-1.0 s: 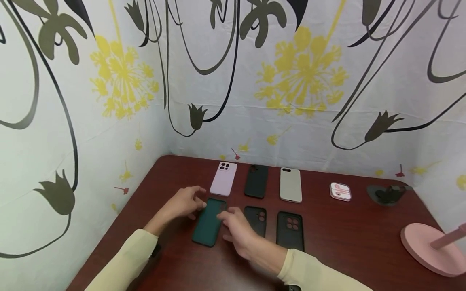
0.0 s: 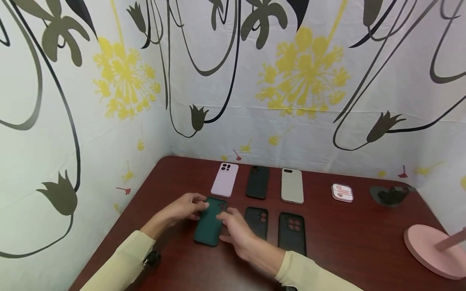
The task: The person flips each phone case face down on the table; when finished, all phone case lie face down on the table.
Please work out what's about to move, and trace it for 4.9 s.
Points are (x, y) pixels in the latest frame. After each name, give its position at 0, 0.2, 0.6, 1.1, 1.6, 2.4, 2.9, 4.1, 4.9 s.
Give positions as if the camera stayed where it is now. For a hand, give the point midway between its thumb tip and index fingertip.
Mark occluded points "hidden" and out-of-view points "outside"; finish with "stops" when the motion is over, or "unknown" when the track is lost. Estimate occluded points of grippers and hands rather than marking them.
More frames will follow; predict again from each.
left hand: (212, 202) (214, 198) (221, 202) (228, 205) (228, 205) (221, 206) (215, 203) (212, 206) (212, 207)

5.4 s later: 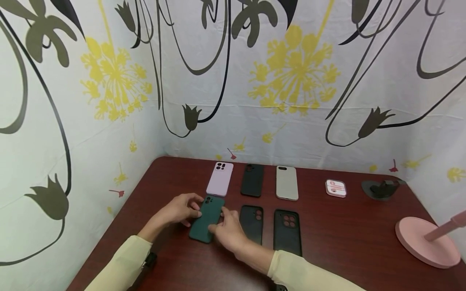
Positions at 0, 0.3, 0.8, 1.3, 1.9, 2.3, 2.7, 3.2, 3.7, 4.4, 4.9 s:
left hand: (207, 207) (207, 204) (227, 202) (242, 208) (246, 211) (242, 208) (241, 206) (240, 199) (242, 202) (244, 205) (242, 208)
right hand: (220, 215) (221, 214) (237, 212) (261, 213) (264, 221) (259, 222) (257, 220) (254, 218) (251, 220) (250, 219) (251, 224)

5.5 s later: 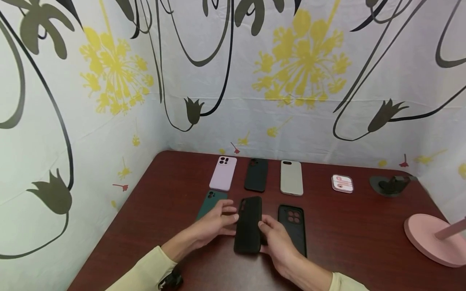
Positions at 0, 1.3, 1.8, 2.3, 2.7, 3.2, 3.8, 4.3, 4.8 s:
left hand: (241, 209) (244, 207) (244, 207) (242, 210) (242, 209) (242, 211) (241, 213) (248, 203) (271, 207)
right hand: (259, 218) (264, 212) (264, 212) (262, 213) (263, 214) (263, 216) (261, 219) (260, 219) (293, 221)

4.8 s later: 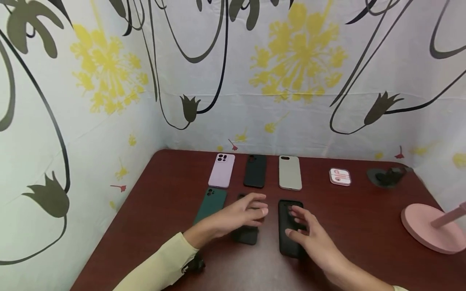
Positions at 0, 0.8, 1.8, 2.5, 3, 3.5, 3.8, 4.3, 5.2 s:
left hand: (271, 203) (284, 205) (284, 206) (284, 203) (289, 204) (293, 205) (295, 205) (297, 205) (297, 216)
right hand: (293, 216) (309, 224) (308, 224) (308, 222) (302, 219) (300, 219) (302, 220) stops

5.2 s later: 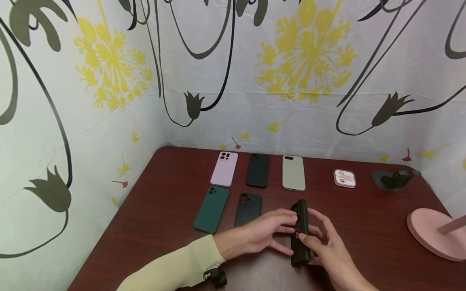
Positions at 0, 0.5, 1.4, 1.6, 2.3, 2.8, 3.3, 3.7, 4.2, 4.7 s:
left hand: (301, 218) (302, 221) (289, 215) (289, 219) (294, 218) (292, 217) (292, 217) (291, 218) (293, 222) (297, 220)

